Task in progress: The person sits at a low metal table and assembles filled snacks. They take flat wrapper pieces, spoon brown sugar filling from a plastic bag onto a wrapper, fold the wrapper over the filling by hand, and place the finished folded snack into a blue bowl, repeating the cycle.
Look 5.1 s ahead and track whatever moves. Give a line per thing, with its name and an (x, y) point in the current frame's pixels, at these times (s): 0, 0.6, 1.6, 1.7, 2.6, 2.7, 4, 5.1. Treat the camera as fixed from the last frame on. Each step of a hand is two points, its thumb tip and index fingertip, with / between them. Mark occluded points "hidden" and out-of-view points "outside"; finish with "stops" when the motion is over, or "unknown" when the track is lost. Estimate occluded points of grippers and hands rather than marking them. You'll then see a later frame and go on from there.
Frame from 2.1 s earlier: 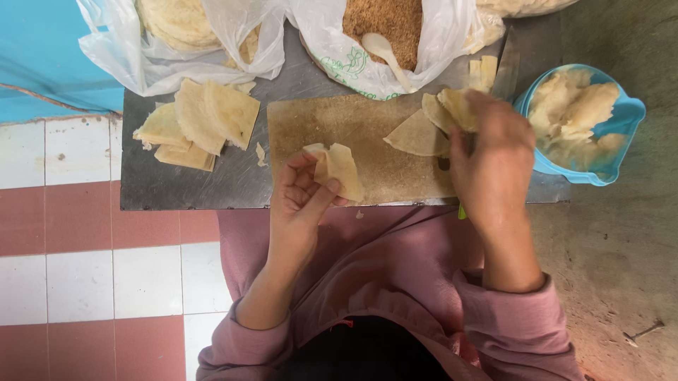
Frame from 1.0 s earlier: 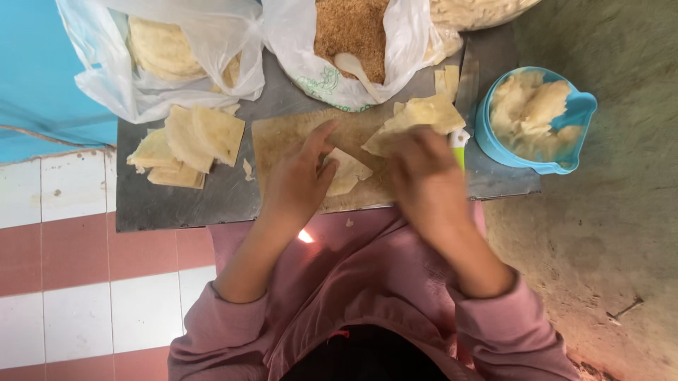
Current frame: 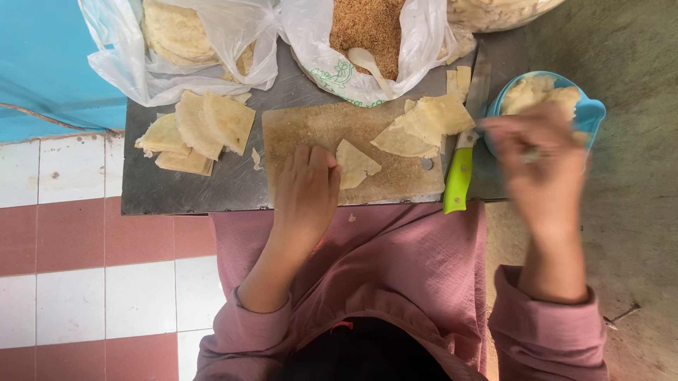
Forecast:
small white plastic spoon: (369, 65) (369, 65) (374, 38) (378, 31) (393, 51) (391, 51) hidden (371, 50)
left hand: (337, 169)/(328, 163) (337, 168)/(323, 161) (334, 175)/(325, 176) (335, 177)/(327, 177) (332, 175)/(326, 172) (331, 175)/(325, 171) (340, 180)/(337, 177) (348, 180)/(347, 176)
right hand: (497, 136)/(489, 126) (378, 169)/(358, 131) (394, 42)/(390, 16) (396, 35)/(391, 2) (428, 40)/(448, 19) (429, 40)/(449, 20) (411, 179)/(406, 178) (377, 169)/(370, 159)

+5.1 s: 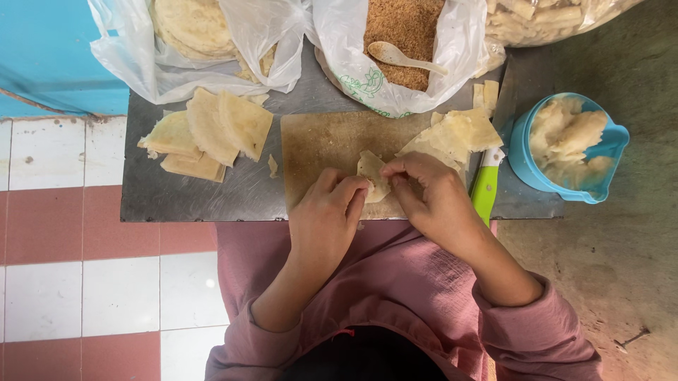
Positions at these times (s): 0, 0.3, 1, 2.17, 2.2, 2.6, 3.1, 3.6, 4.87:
pale wrapper piece: (372, 177) (370, 174) (368, 172) (363, 168) (364, 169) (363, 169) (362, 169) (358, 169) (359, 159)
left hand: (364, 190)/(363, 186) (365, 188)/(361, 186) (360, 190)/(360, 184) (356, 180)/(353, 176) (356, 177)/(352, 174) (355, 178)/(353, 173) (357, 181)/(352, 171) (354, 178)/(349, 165) (341, 174)/(353, 142)
right hand: (395, 181)/(387, 170) (379, 178)/(384, 155) (389, 213)/(378, 196) (371, 188)/(373, 176) (371, 185)/(374, 175) (371, 183)/(370, 171) (364, 183)/(365, 156) (365, 179)/(369, 156) (364, 170)/(368, 125)

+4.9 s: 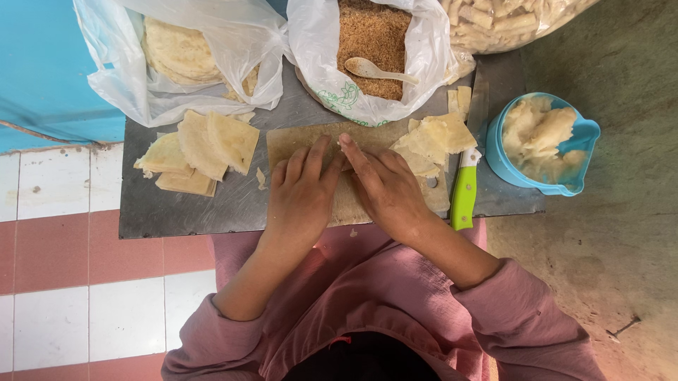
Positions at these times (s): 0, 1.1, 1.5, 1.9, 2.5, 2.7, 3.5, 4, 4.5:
pale wrapper piece: (414, 155) (414, 155) (398, 158) (385, 145) (387, 165) (375, 175) (368, 187) (353, 190) (345, 186)
left hand: (329, 182)/(337, 151) (312, 170)/(295, 134) (312, 173)/(302, 143) (368, 162)/(378, 154) (362, 166)/(367, 151) (358, 165)/(362, 157) (346, 173)/(343, 160) (349, 175)/(348, 153) (320, 179)/(314, 165)
right hand: (351, 178)/(349, 134) outside (416, 153)/(412, 99) (400, 151)/(405, 92) (405, 167)/(404, 102) (384, 183)/(383, 114) (500, 179)/(503, 168) (504, 178)/(511, 177) (430, 202)/(403, 179)

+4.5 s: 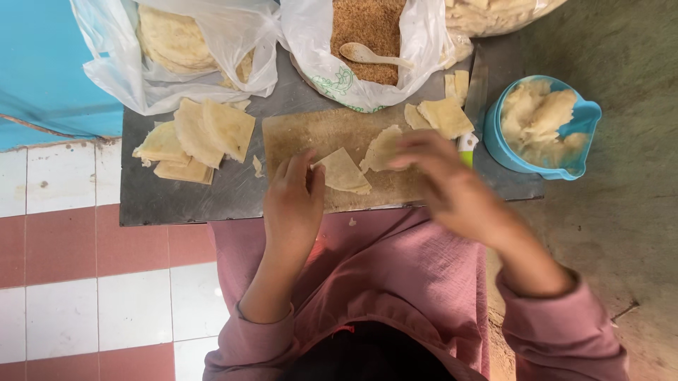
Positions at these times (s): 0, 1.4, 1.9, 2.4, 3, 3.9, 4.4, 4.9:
small white plastic spoon: (370, 56) (370, 56) (373, 54) (376, 47) (380, 41) (392, 44) (387, 56) (381, 118)
pale wrapper piece: (341, 171) (350, 170) (350, 149) stops
left hand: (318, 167)/(312, 152) (339, 149)/(332, 155) (332, 146)/(329, 144) (326, 158)/(322, 151) (324, 157)/(321, 149) (323, 158)/(319, 144) stops
right hand: (428, 188)/(400, 165) (410, 120)/(402, 96) (406, 70)/(410, 57) (399, 47)/(402, 45) (416, 28)/(412, 32) (416, 38)/(413, 35) (427, 42)/(421, 45) (429, 106)/(422, 103)

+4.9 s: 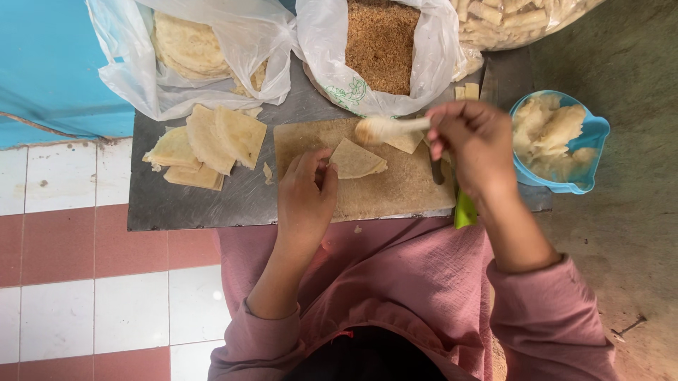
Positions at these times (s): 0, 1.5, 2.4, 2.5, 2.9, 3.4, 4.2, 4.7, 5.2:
small white plastic spoon: (390, 128) (380, 71) stops
pale wrapper piece: (356, 160) (357, 159) (351, 158) (351, 157) (349, 155) (348, 157) (348, 157) (345, 154) (342, 158)
left hand: (331, 167)/(328, 152) (345, 172)/(339, 163) (346, 171)/(346, 163) (345, 175)/(345, 164) (338, 180)/(343, 163) (342, 159)/(337, 157) (347, 167)/(337, 163) (329, 173)/(336, 154) (343, 165)/(339, 151)
right hand: (438, 118)/(431, 115) (378, 169)/(387, 162) (369, 178)/(359, 164) (379, 187)/(362, 167) (363, 167)/(364, 160) (357, 159)/(362, 154) (356, 168)/(356, 150) (356, 155)/(353, 134) (351, 161)/(356, 145)

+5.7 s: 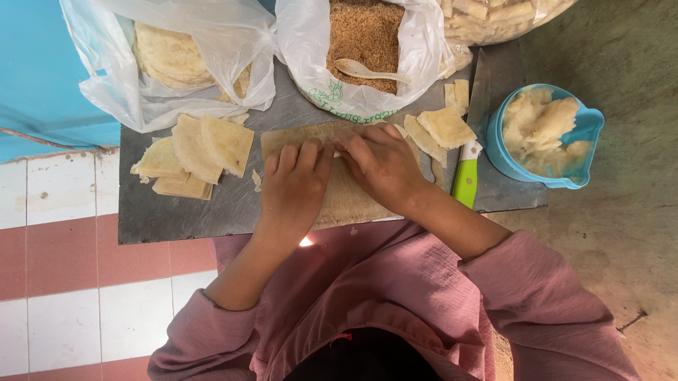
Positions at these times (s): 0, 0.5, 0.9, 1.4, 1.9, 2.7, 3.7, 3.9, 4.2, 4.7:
pale wrapper piece: (336, 151) (330, 147) (327, 140) (369, 62) hidden hidden hidden hidden hidden hidden
pale wrapper piece: (423, 138) (423, 138) (423, 138) (423, 138) (423, 138) (359, 165) (371, 174) (358, 175) (369, 176) (370, 174)
left hand: (320, 168)/(329, 144) (328, 162)/(326, 146) (313, 146)/(316, 131) (266, 167)/(255, 141) (300, 180)/(292, 153) (345, 163)/(363, 161) (352, 169)/(349, 158) (335, 172)/(330, 159) (351, 172)/(350, 153) (351, 171)/(349, 150)
right hand: (344, 157)/(336, 135) (344, 151)/(333, 115) (346, 147)/(327, 100) (384, 75)/(377, 41) unknown

